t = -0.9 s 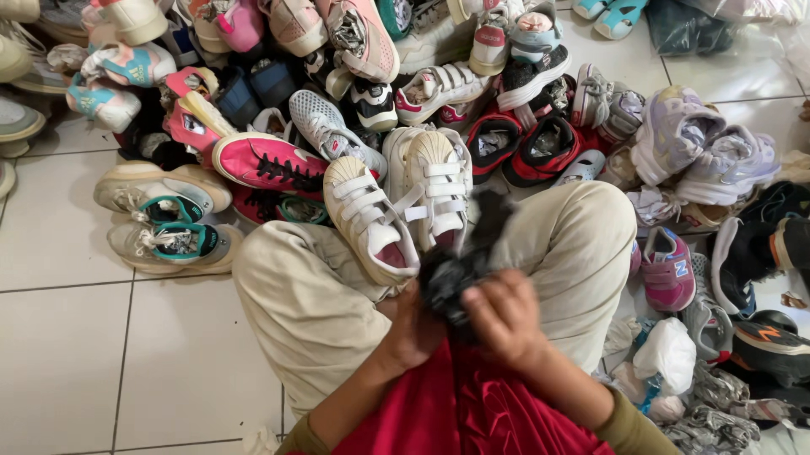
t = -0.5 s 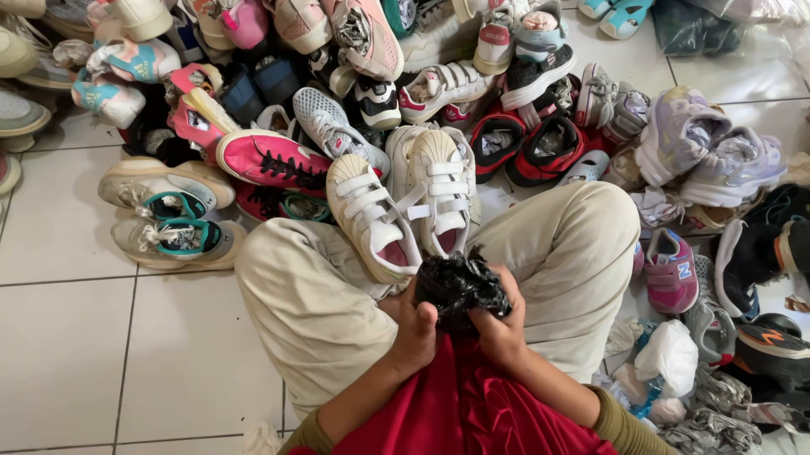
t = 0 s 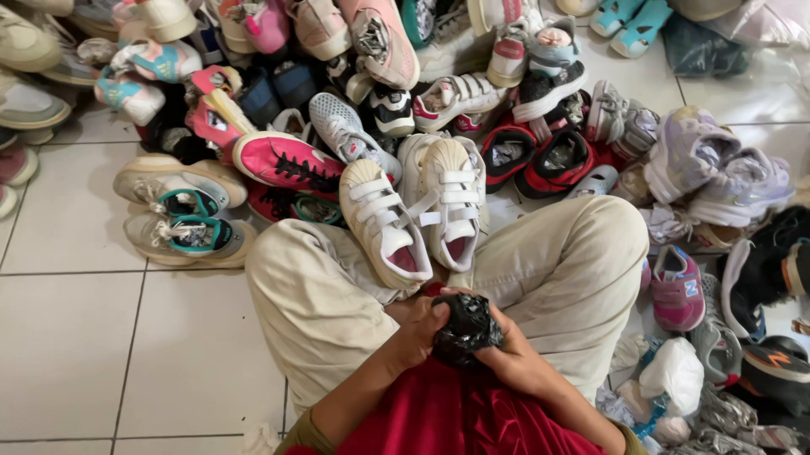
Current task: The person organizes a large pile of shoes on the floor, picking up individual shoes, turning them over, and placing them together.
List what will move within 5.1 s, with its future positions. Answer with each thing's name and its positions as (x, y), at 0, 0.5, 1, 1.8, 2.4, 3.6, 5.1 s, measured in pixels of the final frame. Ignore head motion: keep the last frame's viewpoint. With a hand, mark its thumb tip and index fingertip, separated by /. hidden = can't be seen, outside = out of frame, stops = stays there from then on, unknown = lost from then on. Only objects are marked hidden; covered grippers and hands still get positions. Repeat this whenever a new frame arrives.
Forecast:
crumpled black plastic bag: (464, 329) (468, 313) (472, 298) (446, 285) (450, 292) (447, 303) (449, 291)
left hand: (450, 303)/(479, 308) (450, 279)/(471, 298) (426, 280)/(449, 273) (463, 291)/(437, 258) (460, 295)/(444, 268) (452, 284)/(441, 285) (453, 274)/(441, 260)
right hand: (469, 343)/(448, 295) (464, 330)/(457, 279) (476, 310)/(472, 279) (456, 312)/(475, 266) (445, 320)/(474, 257) (447, 317)/(446, 289) (456, 310)/(452, 282)

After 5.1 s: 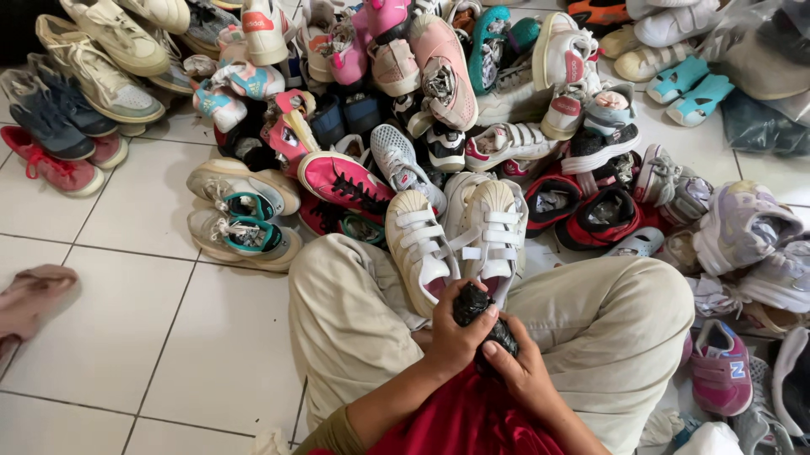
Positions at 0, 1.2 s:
crumpled black plastic bag: (485, 324) (566, 313)
left hand: (492, 307)/(482, 292) (499, 259)/(493, 269)
right hand: (489, 344)/(487, 316) (577, 317)/(568, 321)

